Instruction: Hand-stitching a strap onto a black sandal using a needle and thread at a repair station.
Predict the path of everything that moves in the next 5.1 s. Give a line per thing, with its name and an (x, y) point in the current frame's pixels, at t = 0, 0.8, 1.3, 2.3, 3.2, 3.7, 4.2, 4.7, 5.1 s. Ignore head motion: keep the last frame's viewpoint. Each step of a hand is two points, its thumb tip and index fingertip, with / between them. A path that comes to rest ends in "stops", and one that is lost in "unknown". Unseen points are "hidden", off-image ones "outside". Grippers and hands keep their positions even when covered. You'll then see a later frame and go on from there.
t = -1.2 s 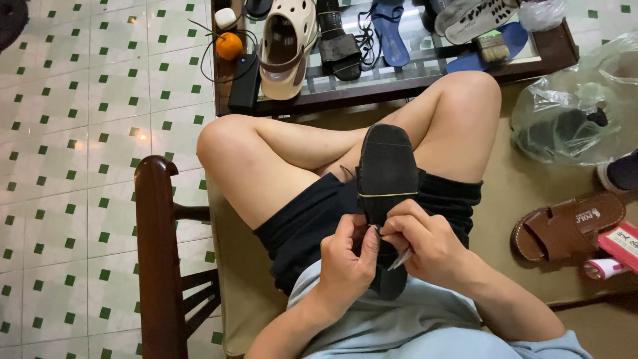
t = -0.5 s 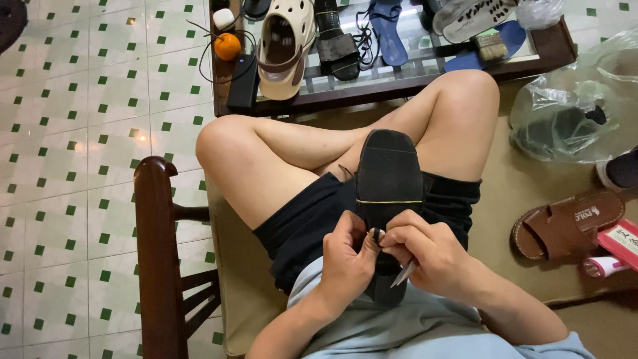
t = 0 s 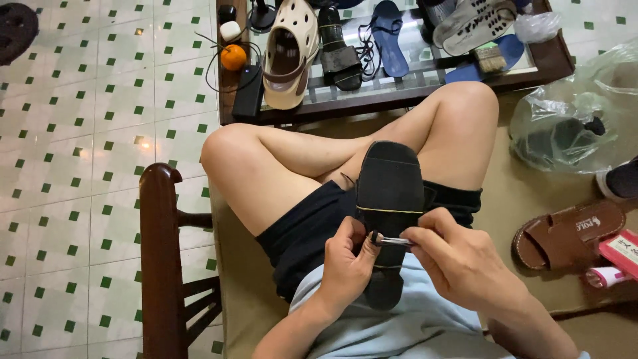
metal tweezers: (398, 241) (398, 237) (394, 235) (402, 226) (389, 235) (387, 236) (389, 233) (405, 224) (374, 250)
left hand: (380, 233)/(363, 246) (380, 236)/(367, 244) (383, 236)/(374, 236) (375, 240)/(373, 238) (373, 238)/(366, 238) (373, 238)/(366, 237) (375, 238)/(366, 238) (379, 241)/(368, 245) (377, 248)/(373, 243)
right hand: (416, 245)/(409, 230) (419, 237)/(405, 229) (409, 232)/(402, 230) (417, 227)/(411, 227) (403, 240)/(398, 230) (398, 243)/(392, 233) (401, 241)/(397, 241) (420, 233)/(417, 227) (403, 228)/(373, 225)

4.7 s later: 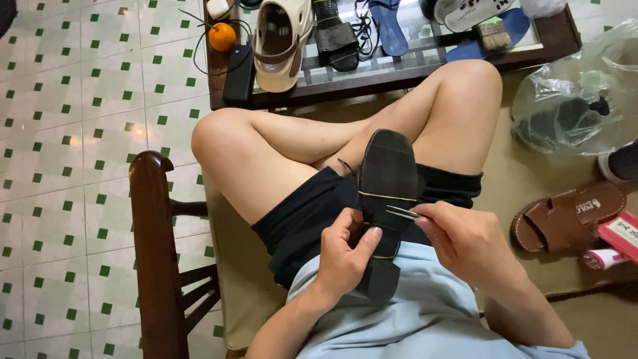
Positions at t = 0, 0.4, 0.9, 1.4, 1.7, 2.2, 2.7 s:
metal tweezers: (405, 212) (373, 240) (371, 251) (400, 226) (400, 244) (379, 251) (398, 224)
right hand: (421, 222)/(417, 215) (403, 217)/(371, 214) (390, 218)/(391, 233) (388, 206)/(389, 206) (400, 210)/(381, 206) (384, 216)/(380, 215) (414, 197)/(402, 198)

